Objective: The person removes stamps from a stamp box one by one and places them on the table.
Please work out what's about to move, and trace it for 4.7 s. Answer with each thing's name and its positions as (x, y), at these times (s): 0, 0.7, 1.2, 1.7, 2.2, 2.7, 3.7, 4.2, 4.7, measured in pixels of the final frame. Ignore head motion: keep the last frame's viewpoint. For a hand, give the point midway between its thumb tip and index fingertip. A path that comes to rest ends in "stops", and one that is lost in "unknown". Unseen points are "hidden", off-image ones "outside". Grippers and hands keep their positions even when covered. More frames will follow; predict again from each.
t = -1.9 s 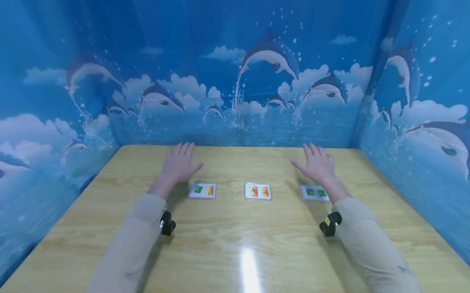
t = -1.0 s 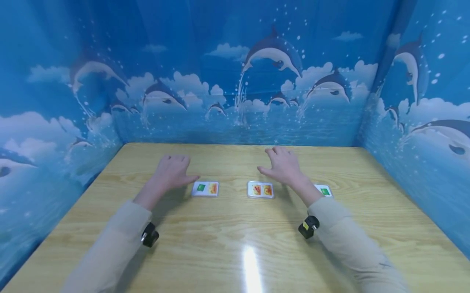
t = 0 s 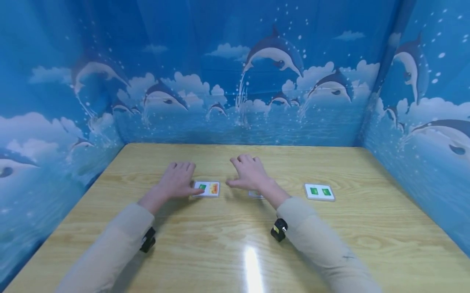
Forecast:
left hand: (198, 181) (198, 186) stops
right hand: (228, 171) (215, 179) (210, 185) (210, 189) (210, 191) (210, 191) (210, 191) (210, 189) (211, 187)

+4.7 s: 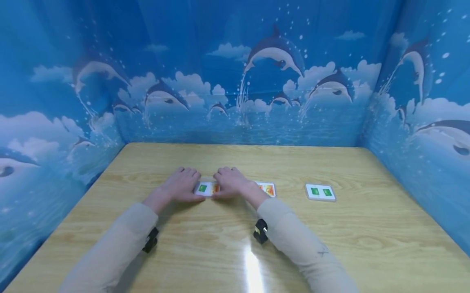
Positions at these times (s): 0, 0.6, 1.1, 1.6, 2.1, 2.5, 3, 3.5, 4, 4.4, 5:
clear plastic stamp box lid: (209, 186) (222, 187) (221, 207) (214, 211) (212, 215) (210, 217) stops
right hand: (212, 186) (225, 186) (226, 202) (219, 209) (216, 214) (214, 216) (213, 218) (215, 203) (220, 188) (220, 182) (216, 182)

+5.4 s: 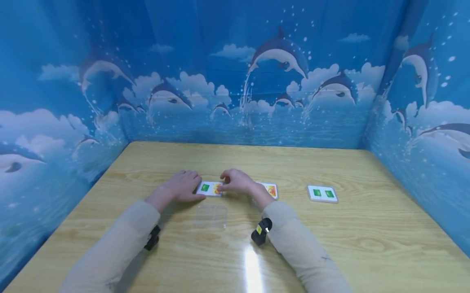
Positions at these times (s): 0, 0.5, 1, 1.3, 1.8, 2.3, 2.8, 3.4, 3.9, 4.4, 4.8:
orange and yellow stamp: (218, 189) (218, 189) (218, 189) (218, 189) (219, 187) (219, 186) (219, 185) (219, 185) (221, 181) (221, 176) (221, 174)
right hand: (217, 184) (216, 187) (216, 187) (217, 187) (217, 187) (218, 185) (219, 183) (223, 183) (226, 180) (225, 175) (225, 173)

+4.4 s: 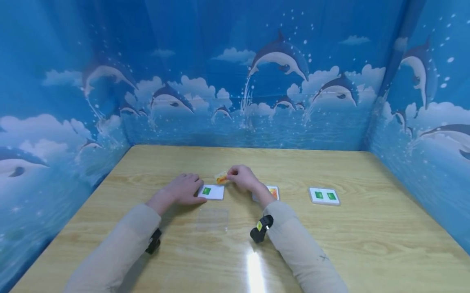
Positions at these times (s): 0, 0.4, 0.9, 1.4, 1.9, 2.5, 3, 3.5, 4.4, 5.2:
right hand: (226, 177) (226, 175) (227, 176) (226, 178) (227, 178) (229, 178) (227, 177) (218, 177) (208, 186) (206, 189)

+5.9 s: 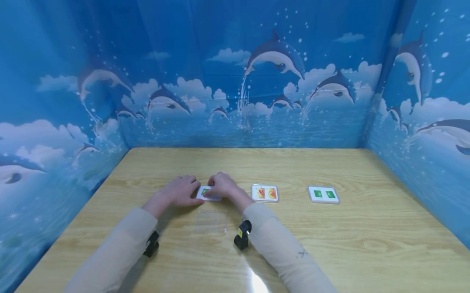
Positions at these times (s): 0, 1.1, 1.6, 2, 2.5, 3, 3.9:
green stamp: (206, 192) (208, 189) (210, 186) (212, 184) (211, 178) (206, 178) (206, 182)
right hand: (205, 191) (209, 188) (213, 186) (215, 184) (215, 178) (208, 178) (209, 181)

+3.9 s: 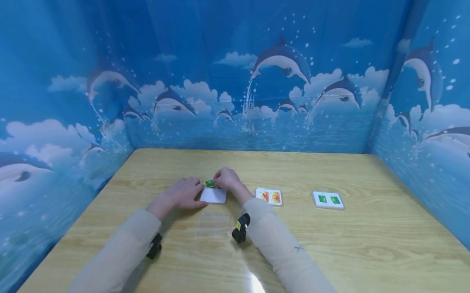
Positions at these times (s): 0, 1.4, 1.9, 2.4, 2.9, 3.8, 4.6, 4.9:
left hand: (204, 198) (202, 195) (195, 192) (195, 193) (204, 199) (209, 224) (210, 226) (211, 221)
right hand: (213, 183) (212, 182) (217, 181) (220, 189) (221, 203) (224, 222) (225, 224) (225, 220)

